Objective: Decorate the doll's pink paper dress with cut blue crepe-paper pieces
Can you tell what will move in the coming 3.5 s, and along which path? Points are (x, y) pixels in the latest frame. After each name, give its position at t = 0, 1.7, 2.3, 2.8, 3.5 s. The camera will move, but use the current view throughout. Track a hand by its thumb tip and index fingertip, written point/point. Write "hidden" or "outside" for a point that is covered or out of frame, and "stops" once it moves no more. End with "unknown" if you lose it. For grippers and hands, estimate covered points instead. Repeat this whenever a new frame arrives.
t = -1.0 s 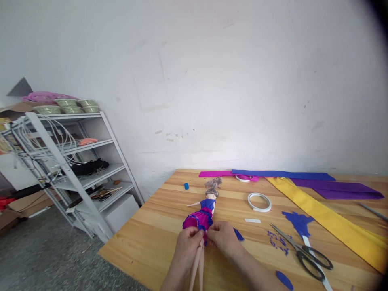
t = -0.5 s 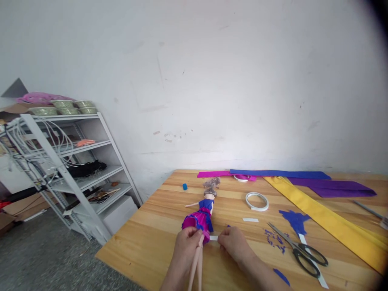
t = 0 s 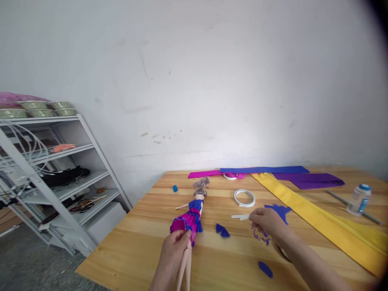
left hand: (193, 229)/(190, 241) (188, 235)/(186, 246) (187, 237)/(185, 248) (186, 276)/(182, 252) unknown
right hand: (252, 218)/(253, 225) (202, 239)/(198, 236) (199, 238)/(198, 232) (234, 222)/(236, 215) (252, 221)/(249, 212)

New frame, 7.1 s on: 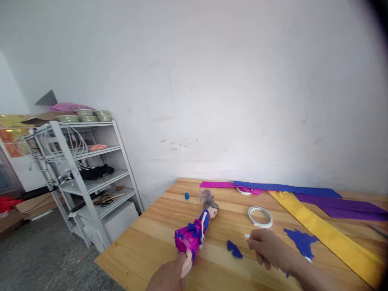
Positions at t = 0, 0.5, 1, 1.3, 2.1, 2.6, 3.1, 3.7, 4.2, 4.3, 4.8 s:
small oval blue crepe-paper piece: outside outside outside outside (271, 258) (264, 238) (266, 234) (270, 236) stops
right hand: (251, 245)/(254, 251) (307, 245)/(316, 259) (306, 264)/(305, 269) (307, 282)/(300, 284) (287, 264)/(284, 269) (274, 232)/(272, 236) (269, 236)/(268, 236) (273, 237)/(273, 238) (276, 239)/(274, 237) (276, 238)/(274, 238) (276, 242)/(272, 239)

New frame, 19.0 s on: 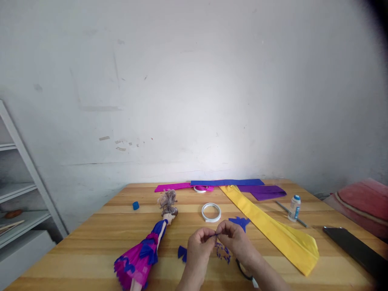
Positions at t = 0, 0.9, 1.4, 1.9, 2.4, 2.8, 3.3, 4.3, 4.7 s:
right hand: (221, 238)/(220, 236) (218, 234)/(219, 239) (218, 232)/(219, 237) (216, 233)/(219, 235) (218, 232)/(219, 239) (217, 228)/(222, 239) (218, 228)/(222, 237) (216, 232)/(219, 239) (218, 231)/(216, 231)

